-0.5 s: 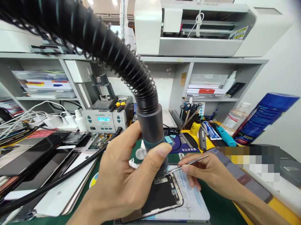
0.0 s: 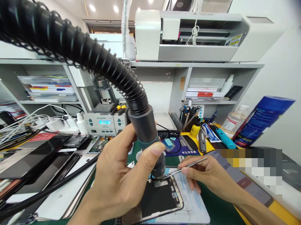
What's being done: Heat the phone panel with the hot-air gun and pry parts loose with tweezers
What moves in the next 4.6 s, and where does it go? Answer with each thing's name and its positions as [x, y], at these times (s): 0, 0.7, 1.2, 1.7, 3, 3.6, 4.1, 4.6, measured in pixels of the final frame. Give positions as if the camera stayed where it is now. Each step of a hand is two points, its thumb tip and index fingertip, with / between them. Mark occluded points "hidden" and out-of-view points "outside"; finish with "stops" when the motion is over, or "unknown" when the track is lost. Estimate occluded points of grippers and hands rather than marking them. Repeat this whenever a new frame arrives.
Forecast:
dark grey hot-air gun with hose: [149, 141] [146, 140] [147, 141] [147, 142] [108, 124] [112, 127] [117, 131] [118, 135]
metal tweezers: [185, 167] [184, 168] [183, 167] [183, 167] [193, 174] [189, 174] [189, 175] [190, 179]
left hand: [156, 147]/[157, 124] [153, 147]/[154, 124] [155, 148]/[156, 126] [156, 149]/[159, 126] [120, 127]/[121, 113] unknown
right hand: [182, 169]/[178, 171] [181, 168]/[178, 170] [180, 167]/[177, 169] [180, 167]/[177, 170] [188, 176]/[185, 174] [184, 178]/[181, 175] [184, 178]/[180, 177] [183, 181]/[180, 180]

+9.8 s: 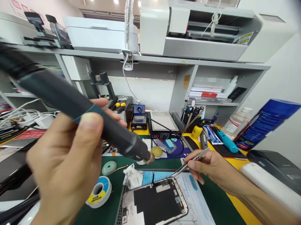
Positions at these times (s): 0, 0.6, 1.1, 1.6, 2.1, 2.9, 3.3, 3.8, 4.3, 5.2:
dark grey hot-air gun with hose: [87, 112] [160, 69] [170, 79] [170, 80] [170, 81] [167, 84] [168, 83] [169, 86] [164, 105] [167, 130]
metal tweezers: [190, 162] [190, 167] [187, 167] [187, 168] [188, 169] [189, 169] [188, 169] stops
left hand: [104, 112]/[113, 99] [180, 58]/[184, 71] [189, 75]/[192, 87] [189, 75]/[186, 100] [203, 65]/[189, 97] unknown
right hand: [188, 162]/[185, 164] [186, 170]/[183, 170] [183, 169]/[181, 170] [183, 170]/[181, 170] [185, 171]/[183, 170] [185, 171]/[183, 171] [184, 172]/[182, 172] stops

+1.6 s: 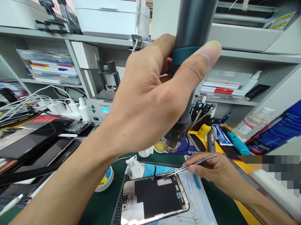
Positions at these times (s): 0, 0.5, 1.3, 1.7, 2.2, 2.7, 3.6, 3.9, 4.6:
dark grey hot-air gun with hose: [188, 56] [188, 56] [186, 57] [187, 56] [188, 58] [176, 89] [176, 121] [184, 127] [185, 130]

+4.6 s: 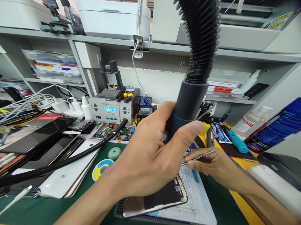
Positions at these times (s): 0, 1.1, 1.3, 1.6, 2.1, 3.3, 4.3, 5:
left hand: [205, 125]/[195, 125] [200, 127]/[197, 119] [201, 126]/[198, 116] [201, 124]/[196, 116] [200, 125]/[198, 117] [199, 129]/[200, 112] [198, 131]/[198, 113] [200, 133]/[200, 116]

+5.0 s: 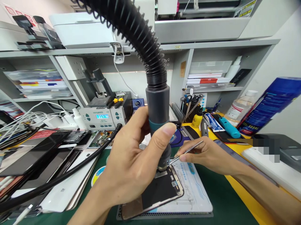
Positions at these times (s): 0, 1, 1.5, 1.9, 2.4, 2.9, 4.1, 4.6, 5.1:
dark grey hot-air gun with hose: hidden [157, 124] [159, 124] [158, 124] [159, 125] hidden hidden [122, 83] [58, 22]
left hand: [171, 130]/[172, 113] [169, 126]/[171, 113] [169, 127]/[172, 112] [168, 129]/[169, 112] [170, 129]/[172, 113] [170, 130]/[173, 113] [173, 130]/[176, 113] [139, 83]/[141, 74] outside/[76, 21]

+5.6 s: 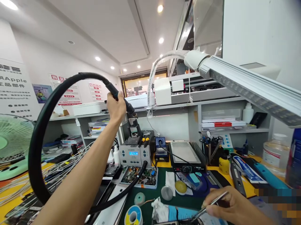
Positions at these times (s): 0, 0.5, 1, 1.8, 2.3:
dark grey hot-air gun with hose: [121, 101] [124, 108] [129, 114] [133, 125] [133, 125]
left hand: [121, 92]/[118, 92] [127, 101]/[122, 99] [131, 108]/[127, 106] [150, 137]/[147, 128] [154, 159]/[154, 148]

